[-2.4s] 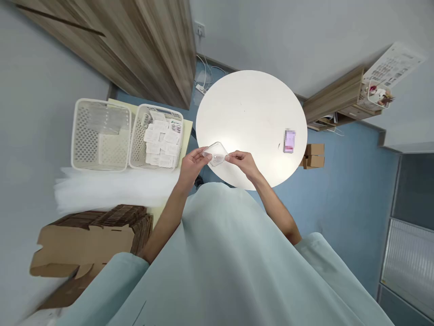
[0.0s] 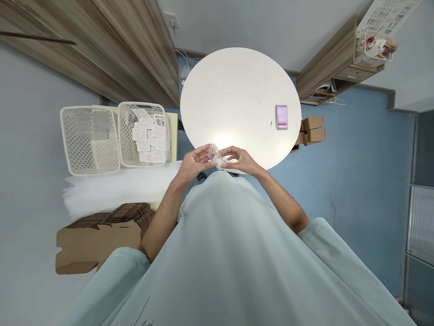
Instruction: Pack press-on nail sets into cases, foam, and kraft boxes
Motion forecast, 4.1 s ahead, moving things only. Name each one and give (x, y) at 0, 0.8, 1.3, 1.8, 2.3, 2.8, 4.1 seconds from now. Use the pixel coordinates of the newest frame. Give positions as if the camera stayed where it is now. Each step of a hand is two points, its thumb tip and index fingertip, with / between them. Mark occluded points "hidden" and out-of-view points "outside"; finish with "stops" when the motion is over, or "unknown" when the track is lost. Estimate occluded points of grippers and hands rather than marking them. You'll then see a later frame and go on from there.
clear plastic hinged case: (217, 157) (220, 150) (200, 160) (177, 166) (194, 156) (226, 149) (223, 151)
pink press-on nail set card: hidden hidden (210, 146) (211, 147) (220, 145) (240, 137) (222, 159)
left hand: (219, 163)/(214, 146) (217, 164)/(210, 137) (199, 166)/(193, 153) (175, 173)/(170, 163) (192, 163)/(188, 152) (222, 151)/(220, 143) (217, 151)/(216, 143)
right hand: (220, 167)/(221, 155) (226, 138)/(225, 145) (210, 142)/(213, 141) (213, 149)/(212, 143) (222, 144)/(223, 141) (241, 136)/(244, 132) (233, 134)/(232, 135)

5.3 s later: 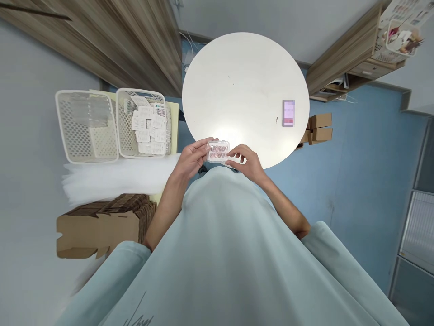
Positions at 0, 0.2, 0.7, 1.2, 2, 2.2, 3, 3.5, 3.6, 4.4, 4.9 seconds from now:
left hand: (213, 145)/(216, 139) (214, 146)/(215, 138) (215, 154)/(211, 146) (210, 154)/(204, 148) (212, 155)/(211, 151) (213, 158)/(211, 153) (160, 181)/(163, 177) (134, 203)/(141, 197) (133, 203)/(141, 198) stops
right hand: (224, 161)/(227, 156) (224, 160)/(230, 155) (223, 157)/(228, 162) (214, 155)/(220, 160) (221, 156)/(220, 157) (222, 155)/(221, 157) (167, 171)/(166, 168) (147, 190)/(146, 182) (151, 187)/(150, 181) (157, 180)/(161, 180) (129, 179)/(136, 179)

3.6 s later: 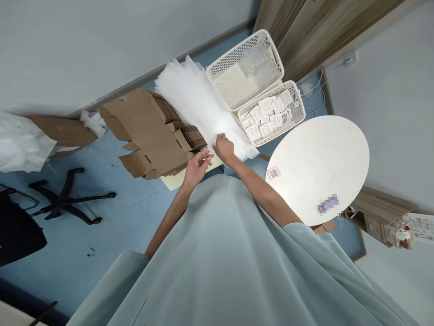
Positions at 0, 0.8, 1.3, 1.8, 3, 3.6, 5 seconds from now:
white foam wrap sheet: (203, 108) (202, 108) (207, 111) (258, 150) (283, 172) (283, 173) (284, 179)
left hand: (214, 155)/(212, 152) (216, 159)/(214, 154) (217, 160)/(213, 153) (281, 165)/(276, 158) (289, 184)/(284, 183) (286, 193)/(283, 189) (277, 188)/(276, 188)
right hand: (214, 145)/(216, 140) (224, 146)/(222, 147) (229, 137)/(227, 138) (282, 179)/(278, 179) (285, 190)/(284, 191) (281, 189)/(279, 189) (281, 192)/(280, 194)

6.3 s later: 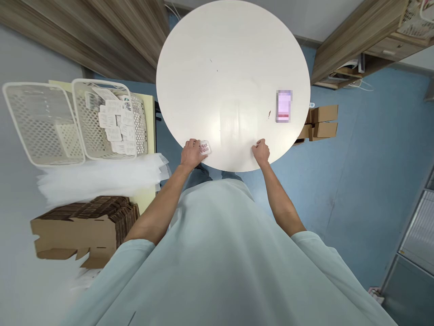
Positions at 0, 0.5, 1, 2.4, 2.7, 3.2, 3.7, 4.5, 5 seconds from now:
clear plastic hinged case: (204, 148) (235, 151) (236, 152) hidden hidden hidden hidden hidden hidden
pink press-on nail set card: (204, 149) (234, 152) (234, 153) hidden hidden hidden hidden hidden hidden
white foam wrap sheet: (236, 131) (237, 131) (239, 131) (230, 129) (231, 129) (227, 128) (227, 128) (225, 129) (223, 125)
left hand: (205, 156)/(202, 142) (234, 160)/(235, 147) (229, 161)/(232, 148) (221, 150)/(222, 151) (220, 149)/(221, 151) (219, 150)/(219, 152) (229, 166)/(231, 149) (226, 154)/(228, 149) (221, 144)/(220, 144)
right hand: (256, 147)/(256, 144) (254, 148)/(257, 145) (253, 154)/(252, 155) (225, 154)/(226, 155) (233, 152)/(236, 151) (232, 151)/(234, 152) (232, 150)/(234, 151) (235, 151)/(232, 146) (232, 142)/(234, 141)

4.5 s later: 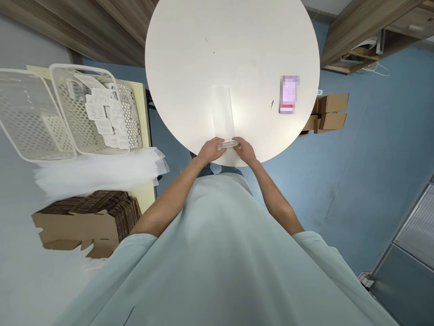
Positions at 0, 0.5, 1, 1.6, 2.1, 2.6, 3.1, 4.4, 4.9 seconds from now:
white foam wrap sheet: (224, 121) (222, 116) (221, 113) (224, 131) (223, 126) (224, 126) (224, 142) (224, 140) (192, 138)
left hand: (225, 148)/(227, 143) (219, 138)/(218, 137) (225, 135)/(229, 125) (223, 152)/(223, 141) (220, 138)/(218, 139) (222, 140)/(225, 129) (224, 155)/(223, 142) (219, 143)/(213, 138) (186, 139)/(184, 138)
right hand: (234, 146)/(231, 140) (231, 135)/(233, 134) (229, 138)/(224, 129) (229, 152)/(228, 144) (232, 136)/(233, 132) (229, 143)/(225, 131) (227, 155)/(226, 146) (226, 145)/(230, 146) (195, 141)/(199, 142)

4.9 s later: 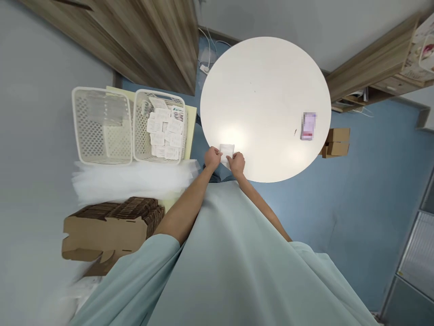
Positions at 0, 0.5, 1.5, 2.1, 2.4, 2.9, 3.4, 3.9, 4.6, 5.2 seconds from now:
flat kraft box blank: (104, 237) (104, 237) (104, 237) (109, 238) (106, 243) (112, 242) (89, 268) (165, 204) (266, 146) (261, 147)
left hand: (221, 153)/(219, 152) (212, 157)/(212, 157) (168, 221)/(170, 218) (147, 238)/(148, 230) (135, 240)/(142, 229) (137, 244)/(144, 235) outside/(41, 309) (172, 239)/(187, 224) (257, 168)/(266, 162) (245, 169)/(250, 164)
right hand: (228, 156)/(231, 157) (230, 155)/(235, 158) (222, 191)/(222, 191) (170, 233)/(169, 234) (152, 244)/(142, 236) (166, 232)/(163, 229) (140, 247)/(141, 239) (220, 209)/(227, 198) (288, 159)/(285, 163) (274, 150)/(277, 135)

